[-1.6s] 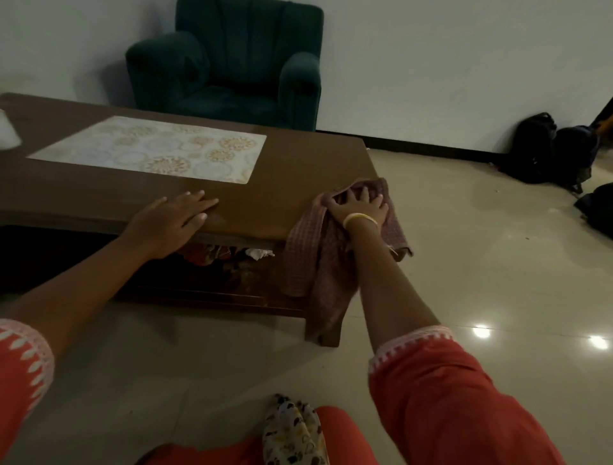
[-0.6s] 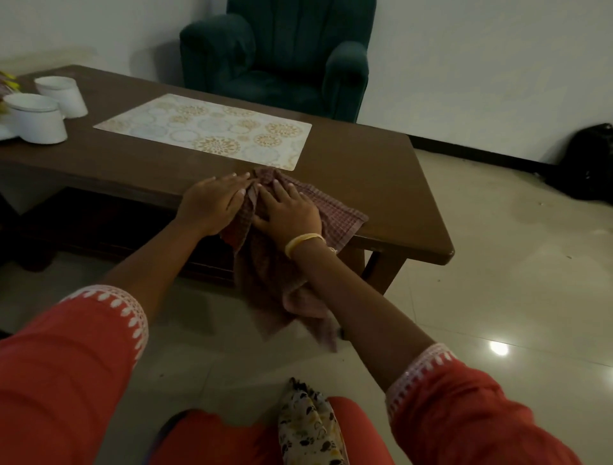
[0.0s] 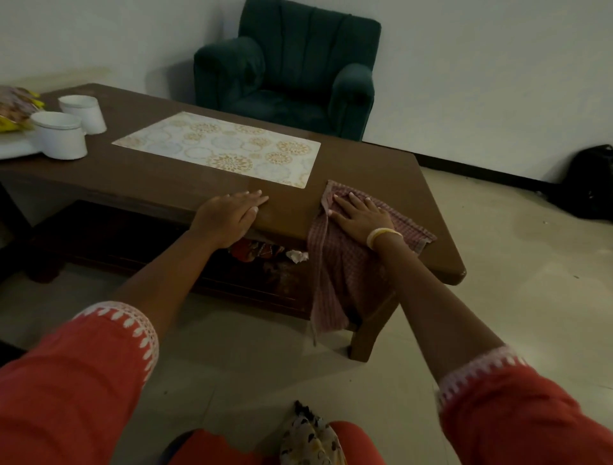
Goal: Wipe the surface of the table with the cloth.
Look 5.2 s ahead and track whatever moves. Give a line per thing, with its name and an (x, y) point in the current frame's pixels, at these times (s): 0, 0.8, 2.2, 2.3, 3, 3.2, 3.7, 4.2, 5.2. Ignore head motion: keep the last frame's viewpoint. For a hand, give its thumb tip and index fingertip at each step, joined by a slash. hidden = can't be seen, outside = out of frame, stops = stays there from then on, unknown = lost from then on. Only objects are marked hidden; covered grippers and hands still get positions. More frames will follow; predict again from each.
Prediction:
maroon checked cloth: (354, 247) (283, 175) (309, 138) (304, 138) (298, 155) (293, 150) (285, 141) (276, 130) (298, 143)
left hand: (256, 208)/(265, 196) (247, 141)/(243, 132) (250, 138)/(253, 129) stops
right hand: (330, 213)/(337, 197) (273, 147)/(270, 136) (284, 131)/(283, 130) (288, 136)/(284, 134) (268, 149)/(270, 145) (270, 147)/(265, 144) (263, 119)/(265, 127) (255, 128)/(250, 129) (275, 126)/(274, 126)

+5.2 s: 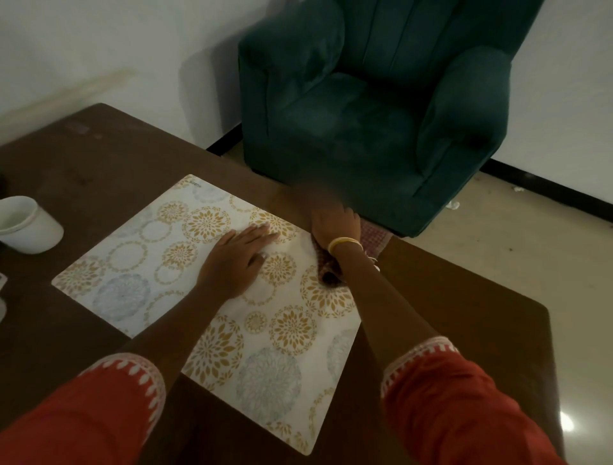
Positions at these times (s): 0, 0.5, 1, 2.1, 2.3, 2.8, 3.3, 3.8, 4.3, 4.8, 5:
maroon checked cloth: (347, 240) (423, 279) (258, 356) (223, 300) (182, 375) outside (88, 419) outside outside outside (141, 448)
left hand: (263, 252)/(275, 229) (261, 250)/(275, 229) (165, 305)/(172, 274) (110, 322)/(122, 295) (54, 373)/(73, 340) (22, 432)/(45, 388) outside outside outside outside outside
right hand: (316, 211)/(318, 201) (382, 250)/(388, 234) (221, 384)/(203, 356) (176, 316)/(169, 289) (127, 406)/(118, 367) outside outside/(23, 392) outside outside outside outside/(108, 451)

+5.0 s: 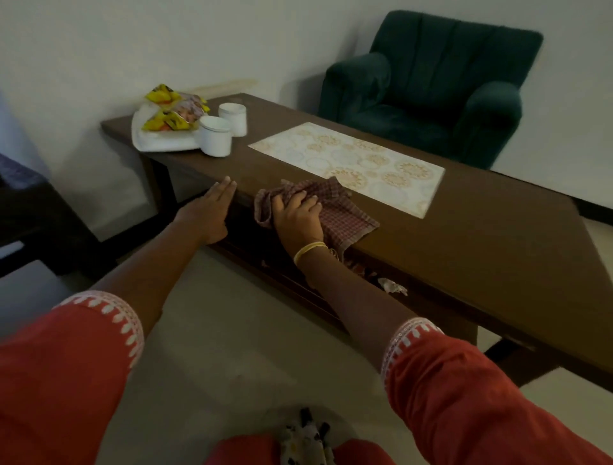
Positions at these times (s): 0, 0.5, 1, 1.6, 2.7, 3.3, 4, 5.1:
maroon checked cloth: (318, 213) (258, 186) (386, 256) (564, 354) (375, 216) (307, 196) (316, 157) (343, 152)
left hand: (219, 225)/(234, 178) (205, 213)/(207, 165) (302, 249)/(300, 214) (365, 293)/(384, 249) (268, 186)/(275, 165) (262, 156)/(263, 151) (262, 153)/(265, 145) (294, 136)/(296, 132)
right hand: (292, 220)/(291, 225) (224, 189)/(224, 174) (346, 265)/(355, 232) (521, 368)/(545, 332) (353, 190)/(359, 175) (284, 181)/(270, 173) (296, 145)/(298, 136) (336, 126)/(342, 127)

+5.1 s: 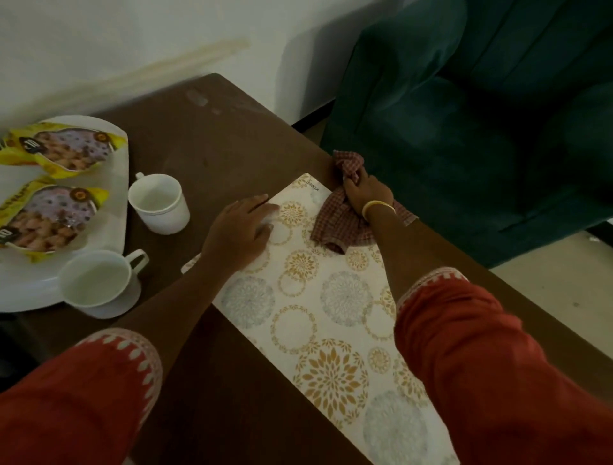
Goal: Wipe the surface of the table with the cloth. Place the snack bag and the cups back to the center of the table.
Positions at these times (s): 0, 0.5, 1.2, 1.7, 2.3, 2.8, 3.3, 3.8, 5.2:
maroon checked cloth: (352, 209) (360, 213) (298, 300) (284, 283) (259, 223) (230, 194) (237, 189) stops
yellow snack bag: (62, 149) (62, 149) (62, 149) (62, 149) (62, 149) (62, 149) (58, 147) (51, 148) (398, 287)
yellow snack bag: (46, 219) (46, 219) (46, 219) (46, 219) (46, 219) (46, 219) (46, 219) (48, 218) (470, 304)
left hand: (268, 224)/(274, 205) (267, 224)/(274, 203) (260, 255)/(273, 242) (276, 264)/(283, 261) (240, 204)/(229, 193) (138, 153)/(151, 131) (20, 155)/outside (28, 159)/(30, 155) (368, 288)/(372, 281)
right hand: (348, 178)/(358, 171) (354, 184)/(372, 179) (261, 287)/(269, 293) (314, 248)/(282, 243) (274, 206)/(289, 189) (219, 152)/(238, 152) (76, 173)/(120, 145) (49, 200)/(99, 176) (484, 302)/(483, 309)

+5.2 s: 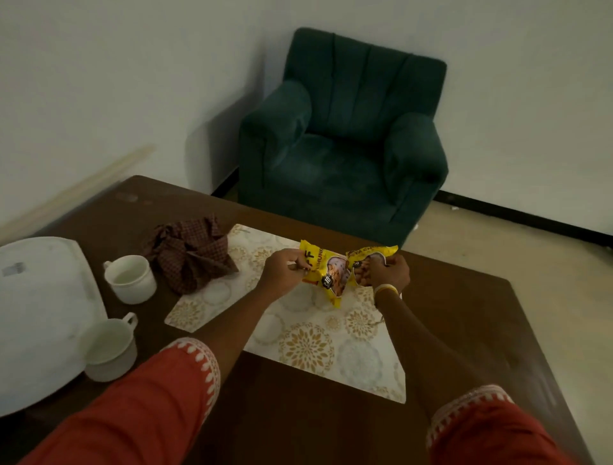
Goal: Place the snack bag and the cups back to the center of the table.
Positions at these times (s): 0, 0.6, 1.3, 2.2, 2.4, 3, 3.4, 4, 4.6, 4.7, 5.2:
serving tray with white underside: (38, 321) (38, 321) (26, 322) (26, 251) (101, 191) (363, 236) (446, 298) (445, 315) stops
left hand: (306, 278)/(306, 272) (223, 252)/(222, 244) (16, 322)/outside (31, 223)/(38, 216) (110, 208)/(109, 221) (316, 247)/(312, 244) (395, 307)/(392, 295) (402, 312)/(405, 301) (297, 256)/(304, 248) (245, 249)/(252, 243) (119, 299)/(120, 298)
right hand: (376, 258)/(378, 263) (246, 228)/(248, 229) (38, 307)/(59, 299) (19, 188)/(21, 227) (128, 177)/(107, 189) (401, 238)/(394, 249) (489, 302)/(489, 314) (481, 317)/(485, 333) (319, 231)/(320, 225) (272, 232)/(273, 223) (142, 294)/(143, 277)

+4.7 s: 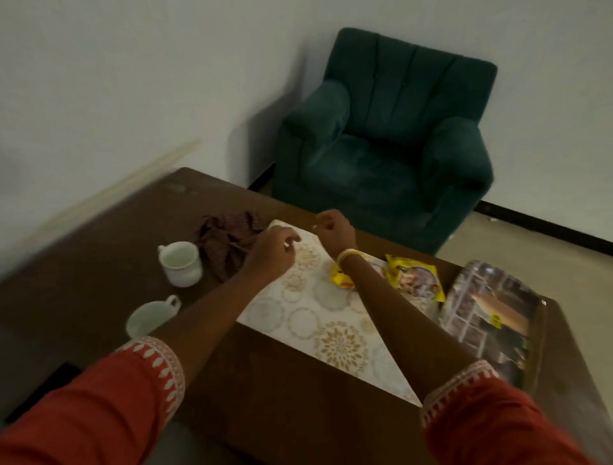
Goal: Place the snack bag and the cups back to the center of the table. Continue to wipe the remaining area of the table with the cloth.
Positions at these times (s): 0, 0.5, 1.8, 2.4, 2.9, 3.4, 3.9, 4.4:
maroon checked cloth: (230, 242) (230, 242) (230, 242) (230, 242) (229, 240) (171, 337) (196, 305) (135, 342)
white cup: (151, 321) (151, 321) (386, 338) (387, 333) stops
white cup: (181, 264) (187, 263) (427, 326) stops
left hand: (291, 245)/(297, 240) (175, 281)/(175, 281) (377, 329)/(373, 318) (268, 273)/(271, 272) (115, 289)/(116, 271) (109, 290)/(115, 270) stops
right hand: (317, 231)/(318, 222) (194, 278)/(195, 263) (427, 343)/(439, 338) (297, 258)/(298, 244) (212, 244)/(221, 227) (158, 382)/(141, 346) (178, 328)/(187, 297) (112, 386)/(118, 341)

